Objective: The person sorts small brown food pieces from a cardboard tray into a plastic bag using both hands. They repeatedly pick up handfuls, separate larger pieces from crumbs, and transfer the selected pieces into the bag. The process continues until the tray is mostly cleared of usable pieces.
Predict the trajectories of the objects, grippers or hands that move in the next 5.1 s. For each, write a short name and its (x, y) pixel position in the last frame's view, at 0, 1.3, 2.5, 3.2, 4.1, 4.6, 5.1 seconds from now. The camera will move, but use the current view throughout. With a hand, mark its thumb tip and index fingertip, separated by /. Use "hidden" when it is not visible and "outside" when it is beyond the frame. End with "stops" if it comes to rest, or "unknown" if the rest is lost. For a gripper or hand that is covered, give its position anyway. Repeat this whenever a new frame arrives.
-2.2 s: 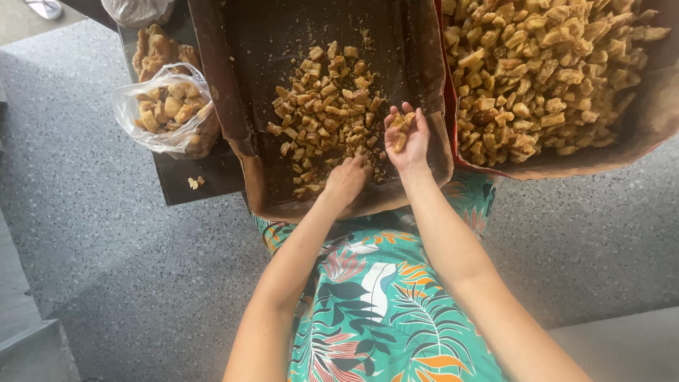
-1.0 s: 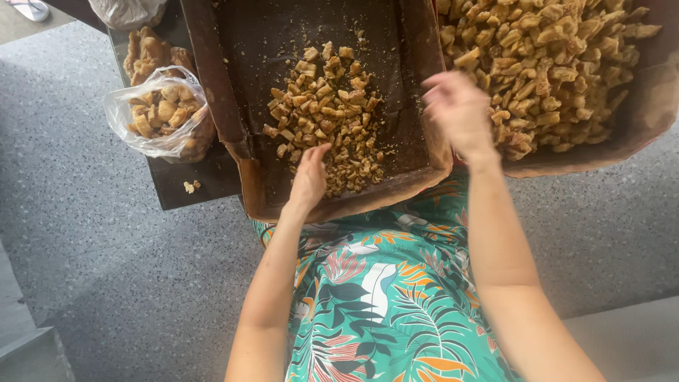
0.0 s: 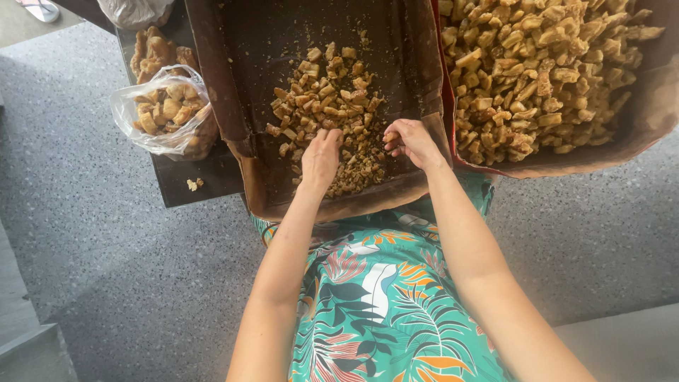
handful of brown fried food pieces: (392, 139) (402, 133) (400, 125) (374, 132) (400, 128) stops
left hand: (337, 143)/(339, 133) (341, 152)/(342, 140) (355, 137)/(355, 119) (357, 117)/(373, 132) (341, 134)/(350, 129) (348, 112)/(350, 97) (354, 117)/(351, 112)
right hand: (393, 127)/(391, 134) (399, 112)/(396, 117) (414, 102)/(395, 110) (398, 101)/(377, 113) (417, 103)/(402, 112) (418, 104)/(398, 111) (417, 105)/(394, 108)

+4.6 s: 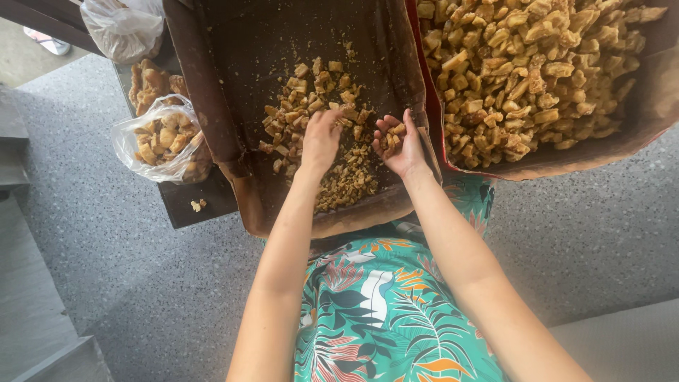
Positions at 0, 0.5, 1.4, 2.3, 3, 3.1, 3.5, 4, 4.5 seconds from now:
handful of brown fried food pieces: (394, 138) (390, 138) (396, 138) (383, 137) (387, 142) (387, 142) (386, 145) (555, 81) hidden
left hand: (338, 126)/(340, 111) (346, 130)/(343, 124) (348, 111)/(351, 100) (365, 140)/(364, 123) (295, 188)/(280, 166) (297, 188)/(281, 166) (299, 190)/(282, 168) (272, 177)/(267, 162) (305, 187)/(307, 173)
right hand: (409, 110)/(390, 119) (408, 112)/(385, 117) (410, 114)/(393, 117) (405, 117)/(382, 116) (408, 118)/(385, 117) (409, 119)/(386, 118) (398, 124)/(385, 119) (578, 37)/(592, 21) (361, 129)/(359, 128)

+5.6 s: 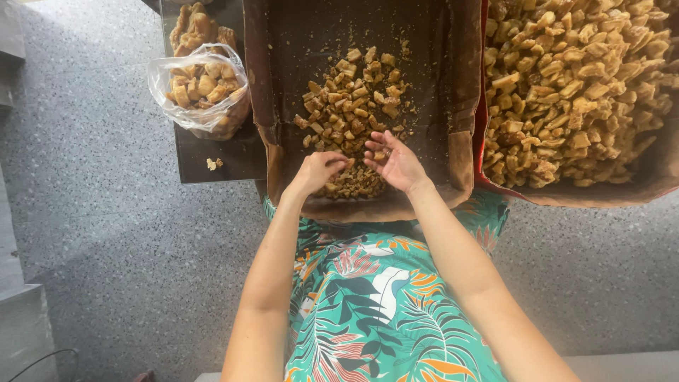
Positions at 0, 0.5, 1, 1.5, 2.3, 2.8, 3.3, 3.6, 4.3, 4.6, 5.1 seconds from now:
handful of brown fried food pieces: (380, 155) (395, 151) (377, 159) (398, 150) (404, 148) (410, 147) (411, 145) (410, 145) (429, 138) stops
left hand: (344, 164)/(346, 160) (333, 179)/(331, 174) (356, 164)/(359, 152) (328, 181)/(330, 174) (373, 172)/(371, 170) (348, 176)/(351, 163) (359, 180)/(360, 170) (328, 158)/(335, 149) (360, 164)/(367, 146) (381, 173)/(392, 156) (350, 164)/(360, 144)
right hand: (389, 133)/(374, 136) (397, 131)/(390, 133) (387, 132)/(368, 135) (402, 126)/(395, 129) (410, 126)/(401, 129) (417, 124)/(411, 127) (421, 124)/(414, 127) (421, 125)/(414, 128) (443, 118)/(438, 120) stops

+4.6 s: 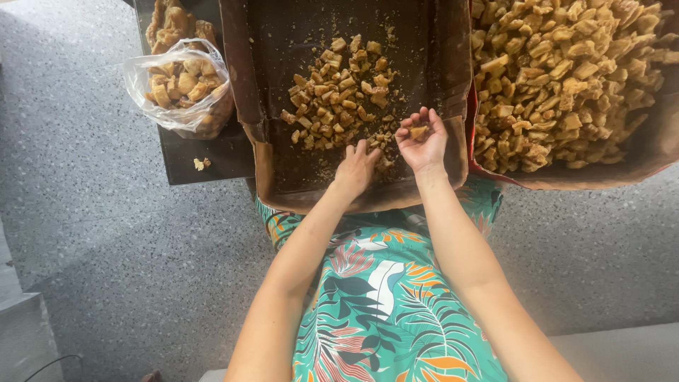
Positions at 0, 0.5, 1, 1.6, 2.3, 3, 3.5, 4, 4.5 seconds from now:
handful of brown fried food pieces: (419, 132) (417, 130) (417, 130) (415, 131) (416, 131) (408, 129) (396, 135) (372, 142) (392, 134)
left hand: (370, 166)/(380, 148) (338, 158)/(347, 137) (344, 151)/(360, 128) (359, 147)/(357, 141) (339, 159)/(362, 141) (332, 144)/(339, 138) (335, 147)/(341, 136) (357, 140)/(362, 132) (344, 152)/(357, 138)
right hand: (433, 109)/(428, 111) (432, 108)/(427, 110) (431, 108)/(425, 111) (428, 111)/(422, 112) (428, 111)/(422, 112) (424, 107)/(418, 109) (411, 114)/(404, 115) (394, 118)/(377, 119) (409, 113)/(395, 115)

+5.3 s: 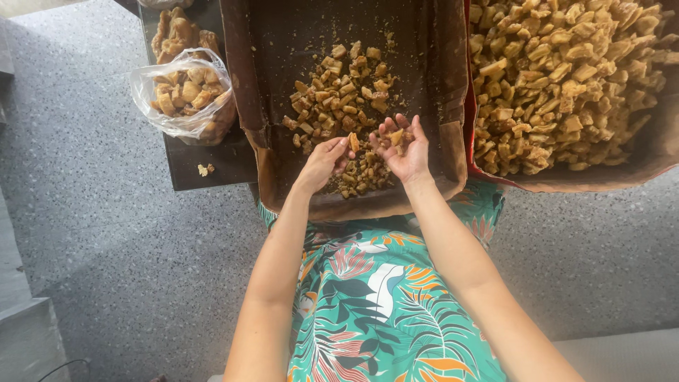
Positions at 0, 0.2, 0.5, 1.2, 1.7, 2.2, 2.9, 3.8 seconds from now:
left hand: (344, 139)/(353, 148) (357, 142)/(365, 147) (339, 134)/(339, 124) (328, 142)/(331, 128) (347, 138)/(345, 124) (347, 139)/(353, 128) (355, 149)/(361, 145) (376, 142)/(376, 134)
right hand: (418, 117)/(401, 119) (411, 116)/(390, 121) (403, 118)/(389, 123) (412, 117)/(393, 122) (416, 117)/(393, 118) (418, 117)/(400, 119) (425, 118)/(404, 121) (419, 118)/(392, 119)

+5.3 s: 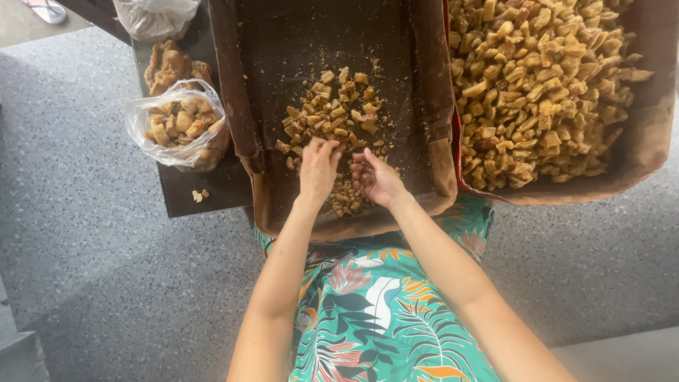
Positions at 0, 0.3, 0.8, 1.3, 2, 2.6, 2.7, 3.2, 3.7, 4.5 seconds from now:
handful of brown fried food pieces: hidden hidden hidden hidden (370, 160) (389, 167) (389, 166) (385, 160) (394, 158) (395, 154)
left hand: (341, 158)/(338, 145) (336, 151)/(339, 134) (342, 152)/(341, 131) (345, 151)/(339, 125) (366, 162)/(358, 142) (357, 132)/(367, 117) (357, 132)/(365, 120) (371, 143)/(376, 121) (354, 146)/(354, 134) (379, 141)/(379, 124)
right hand: (369, 151)/(359, 159) (386, 145)/(376, 150) (388, 143)/(379, 147) (390, 144)/(380, 147) (390, 143)/(373, 147) (409, 145)/(388, 143) (410, 145)/(389, 143) (404, 141)/(386, 142) (413, 142)/(402, 141) (415, 139)/(400, 134)

